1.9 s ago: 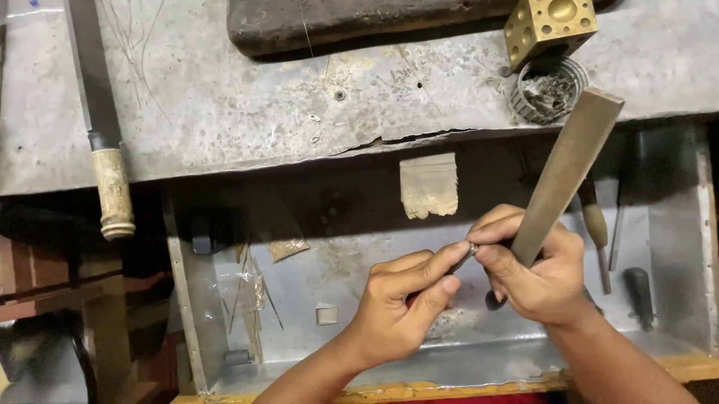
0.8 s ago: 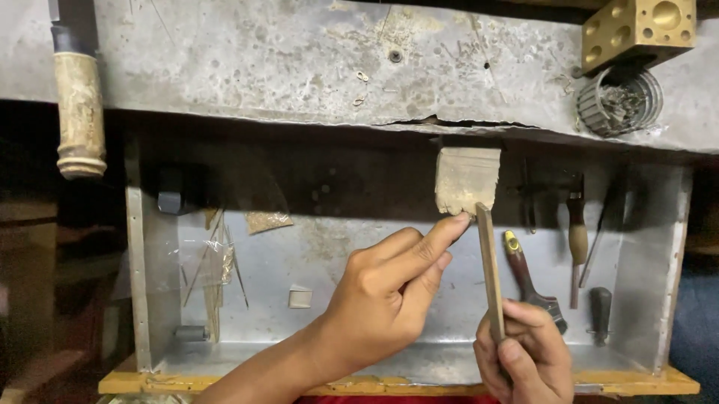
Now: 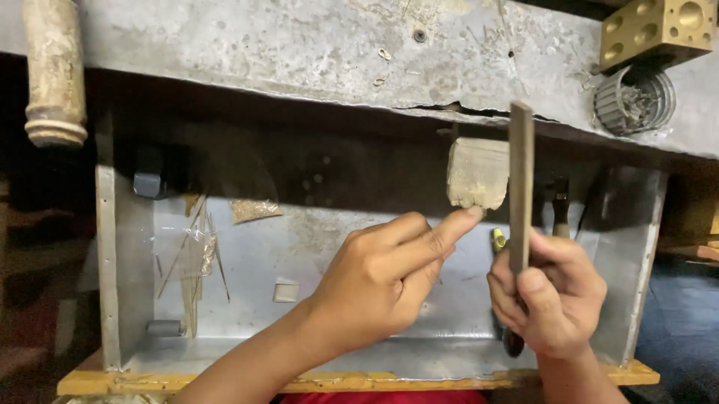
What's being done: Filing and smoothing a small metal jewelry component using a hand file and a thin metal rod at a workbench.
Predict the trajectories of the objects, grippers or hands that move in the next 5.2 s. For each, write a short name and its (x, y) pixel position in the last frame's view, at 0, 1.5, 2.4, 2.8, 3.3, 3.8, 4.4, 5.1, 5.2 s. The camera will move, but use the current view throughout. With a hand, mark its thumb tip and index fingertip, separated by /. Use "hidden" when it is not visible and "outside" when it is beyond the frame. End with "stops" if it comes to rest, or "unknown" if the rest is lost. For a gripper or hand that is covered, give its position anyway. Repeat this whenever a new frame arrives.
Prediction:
flat metal hand file: (520, 219) (494, 207) (512, 278) (511, 195) (501, 263) (504, 286) (499, 275) (626, 208) (582, 215)
small red-handled pliers: hidden (407, 266) hidden hidden (430, 218) (424, 216) (427, 215) (468, 250) (474, 255)
small metal jewelry component: hidden (483, 211) (480, 212) hidden hidden hidden hidden (486, 232) (491, 242)
left hand: (433, 251)/(471, 217) (448, 250)/(473, 209) (446, 252)/(470, 208) (440, 247)/(479, 213) (427, 214)/(476, 210) (423, 213)/(468, 212) (431, 213)/(469, 212) (438, 249)/(482, 231) (459, 273)/(486, 242)
right hand: (532, 281)/(531, 235) (516, 267)/(507, 218) (537, 326)/(524, 289) (530, 254)/(523, 202) (516, 312)/(511, 267) (530, 335)/(516, 289) (523, 326)/(512, 280) (518, 239)/(512, 225) (508, 243)/(491, 225)

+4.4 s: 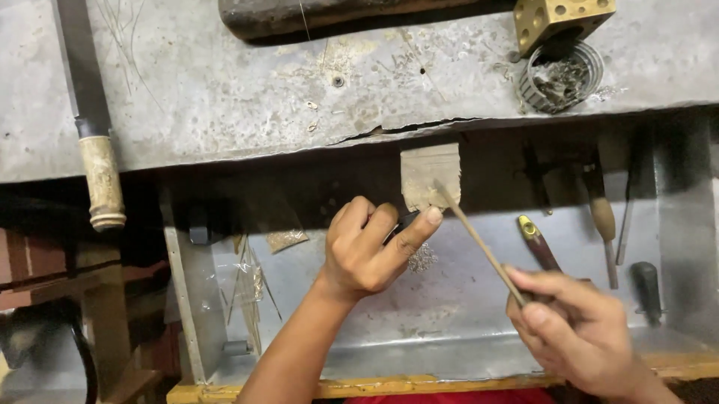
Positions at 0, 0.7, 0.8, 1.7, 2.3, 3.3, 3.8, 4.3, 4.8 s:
flat metal hand file: (498, 267) (603, 180) (557, 195) (515, 200) (490, 252) (557, 186) (582, 193) (589, 198) (496, 262)
small red-handled pliers: (401, 223) (441, 250) (448, 254) (418, 237) (398, 226) (393, 236) (427, 275) (412, 250) (399, 228)
small metal jewelry component: hidden (456, 230) (467, 238) (452, 221) hidden (442, 214) (472, 247) (474, 249) hidden
left hand: (409, 219)/(435, 214) (421, 252)/(443, 231) (440, 272)/(453, 240) (415, 244)/(438, 226) (398, 221)/(440, 208) (388, 241)/(436, 216) (441, 276)/(455, 247) (444, 276)/(458, 248) (399, 223)/(440, 213)
right hand: (530, 317)/(511, 270) (498, 230)/(493, 217) (486, 236)/(473, 221) (512, 256)/(497, 186) (516, 299)/(498, 252) (490, 245)/(497, 195) (485, 247)/(483, 240) (481, 251)/(484, 242) (523, 312)/(506, 264)

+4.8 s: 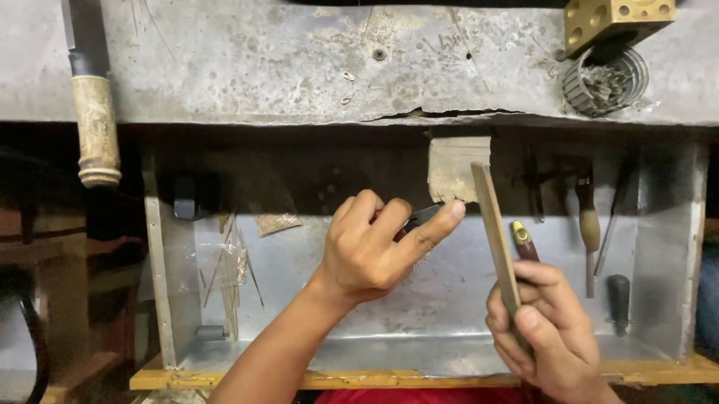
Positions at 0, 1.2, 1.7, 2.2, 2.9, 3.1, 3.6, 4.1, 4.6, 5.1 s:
flat metal hand file: (503, 264) (481, 216) (500, 270) (610, 197) (578, 195) (580, 195) (585, 193) (533, 220) (496, 262) (503, 258)
small red-handled pliers: (415, 220) (415, 214) (412, 215) (463, 253) (441, 271) (441, 270) (447, 272) (415, 222) (416, 212) (410, 215)
small metal jewelry component: hidden hidden hidden (489, 241) (496, 257) (495, 255) (494, 254) (469, 205) stops
left hand: (414, 215)/(460, 208) (415, 207)/(461, 201) (406, 206)/(458, 202) (439, 257)/(467, 244) (459, 279)/(477, 248) (458, 277)/(475, 249) (460, 276)/(478, 251) (425, 219)/(456, 210) (428, 205)/(459, 209) (413, 204)/(457, 211)
right hand: (526, 315)/(512, 267) (503, 266)/(503, 228) (513, 320)/(514, 276) (509, 245)/(501, 230) (500, 260)/(495, 248) (502, 258)/(496, 247) (499, 257)/(498, 246) (533, 271)/(536, 200) (519, 311)/(508, 263) (529, 301)/(513, 259)

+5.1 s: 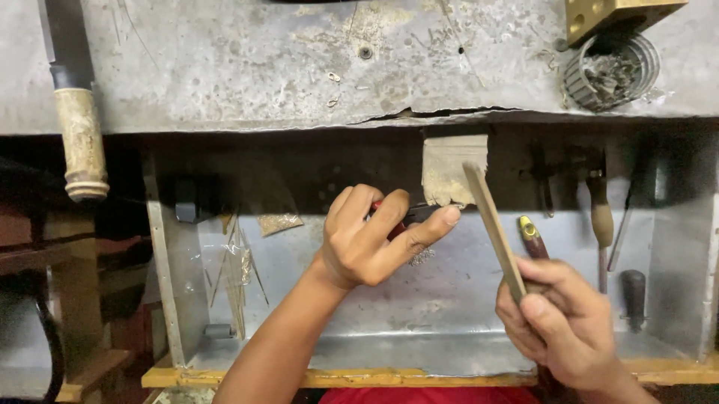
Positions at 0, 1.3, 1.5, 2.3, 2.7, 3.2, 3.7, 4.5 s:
flat metal hand file: (506, 260) (513, 230) (518, 280) (489, 234) (518, 277) (510, 225) (466, 213) (495, 217)
left hand: (410, 207)/(454, 216) (427, 201)/(456, 209) (433, 203)/(455, 211) (421, 209)/(458, 211) (425, 203)/(455, 210) (438, 200)/(457, 210) (418, 198)/(439, 212) (432, 205)/(456, 209)
right hand: (533, 306)/(516, 261) (534, 278)/(531, 228) (542, 325)/(531, 275) (512, 276)/(505, 238) (540, 320)/(532, 274) (535, 279)/(530, 226) (489, 257)/(480, 219) (518, 273)/(525, 225)

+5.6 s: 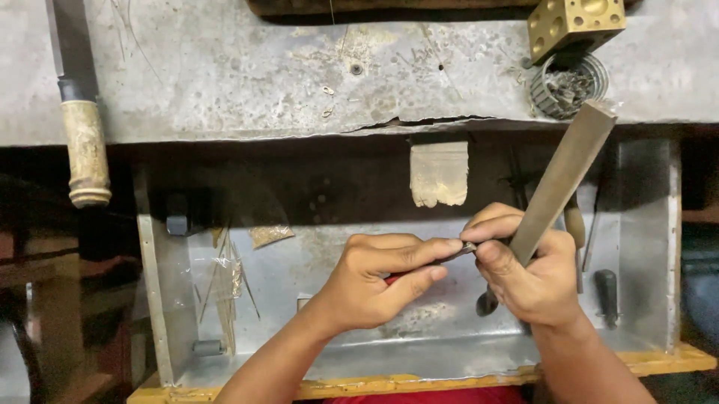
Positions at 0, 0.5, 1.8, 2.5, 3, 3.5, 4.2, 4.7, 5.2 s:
flat metal hand file: (553, 196) (552, 190) (459, 226) (477, 259) (496, 285) (494, 251) (499, 280) (489, 200) (564, 201)
small red-handled pliers: (427, 264) (430, 268) (406, 217) (403, 217) (401, 218) (403, 217) (405, 218) (403, 222) (439, 271)
small metal jewelry component: (471, 246) (474, 248) hidden hidden (448, 209) (452, 206) (456, 208) (471, 230) (485, 251)
left hand: (443, 271)/(456, 245) (445, 273)/(461, 245) (416, 213)/(446, 214) (417, 214)/(445, 214) (424, 209)/(443, 212) (404, 208)/(444, 211) (416, 208)/(453, 209) (407, 219)/(444, 209) (458, 278)/(473, 250)
right hand: (481, 245)/(467, 238) (480, 243)/(480, 240) (486, 271)/(478, 228) (497, 296)/(485, 251) (529, 334)/(510, 285) (521, 302)/(508, 253) (524, 332)/(511, 281) (512, 255)/(514, 194) (494, 251)/(485, 242)

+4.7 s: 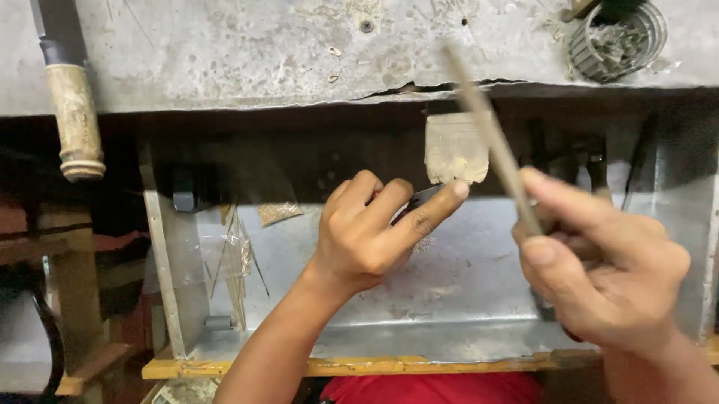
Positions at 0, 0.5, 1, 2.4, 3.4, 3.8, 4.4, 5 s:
flat metal hand file: (511, 180) (597, 182) (613, 182) (512, 269) (475, 183) (596, 184) (601, 180) (505, 268)
small red-handled pliers: (415, 201) (452, 255) hidden (416, 197) (415, 196) (468, 238) (443, 217) (420, 197)
small metal jewelry component: (489, 211) (503, 234) (502, 238) (472, 186) (489, 214) (495, 225) (498, 227) (472, 189)
left hand: (419, 198)/(461, 188) (472, 262)/(490, 233) (462, 254)/(492, 235) (443, 187)/(472, 187) (437, 186)/(461, 186) (462, 246)/(482, 225) (460, 252)/(486, 227) (430, 194)/(461, 194)
right hand: (534, 239)/(540, 173) (513, 234)/(504, 225) (511, 235)/(510, 232) (538, 316)/(526, 272) (500, 230)/(494, 190) (503, 232)/(499, 218) (501, 233)/(506, 224) (530, 306)/(509, 268)

